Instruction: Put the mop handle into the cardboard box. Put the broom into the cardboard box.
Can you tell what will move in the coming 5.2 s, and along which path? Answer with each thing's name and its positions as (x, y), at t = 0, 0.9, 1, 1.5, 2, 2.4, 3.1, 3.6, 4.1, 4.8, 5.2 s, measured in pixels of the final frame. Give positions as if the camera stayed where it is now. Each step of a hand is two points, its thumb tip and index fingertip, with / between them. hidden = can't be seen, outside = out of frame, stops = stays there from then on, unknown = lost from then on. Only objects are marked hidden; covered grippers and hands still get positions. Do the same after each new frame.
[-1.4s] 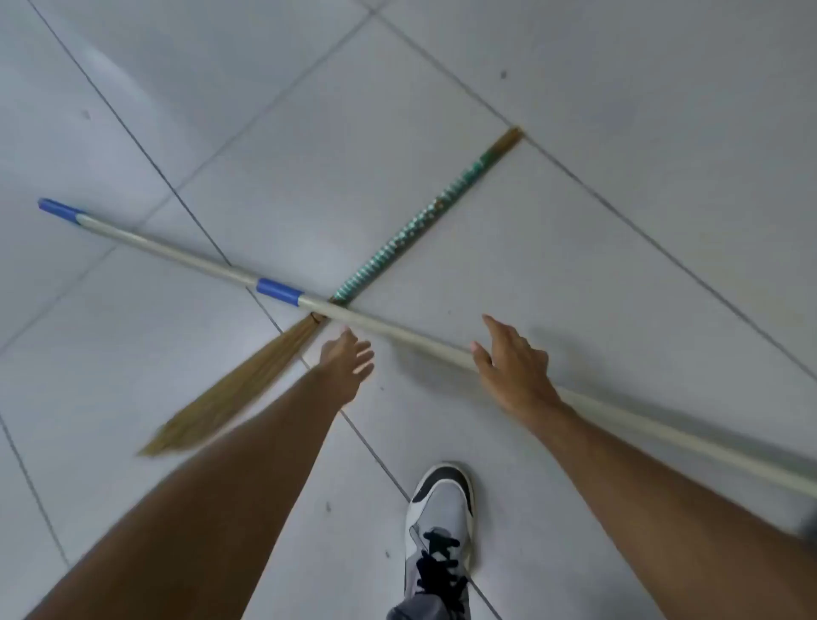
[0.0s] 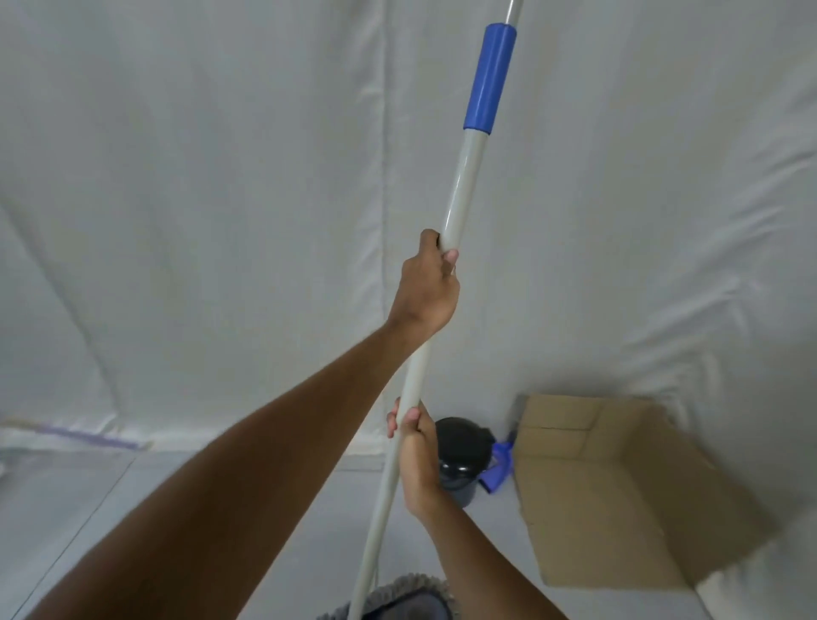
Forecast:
flat mop with white and blue handle: (419, 358) (617, 293) (632, 298) (638, 337) (621, 354) stops
left hand: (447, 250)/(446, 257) (635, 241)/(639, 246) (647, 252)/(651, 256) (653, 302)/(652, 304) (630, 323)/(630, 324) (622, 326)/(616, 318) (519, 198)/(500, 174) (268, 387)/(202, 379) outside outside outside
right hand: (409, 409)/(388, 415) (599, 342)/(587, 346) (610, 344)/(599, 349) (623, 362)/(616, 369) (612, 376)/(604, 380) (627, 361)/(630, 360) (534, 196)/(544, 168) (293, 344)/(277, 290) outside outside outside

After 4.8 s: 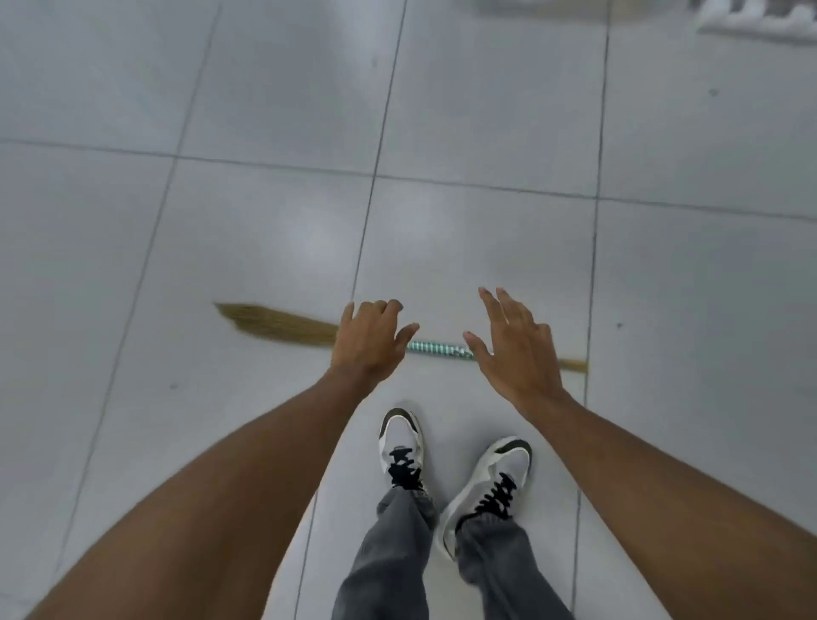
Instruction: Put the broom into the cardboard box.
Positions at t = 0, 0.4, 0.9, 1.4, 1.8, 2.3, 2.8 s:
grass broom with green striped handle: (408, 345) (405, 349) (551, 292) hidden hidden hidden outside
left hand: (412, 328)/(395, 311) (394, 356)/(397, 338) (573, 306)/(560, 297) unknown
right hand: (470, 332)/(486, 289) (476, 371)/(468, 351) (737, 388)/(726, 365) unknown

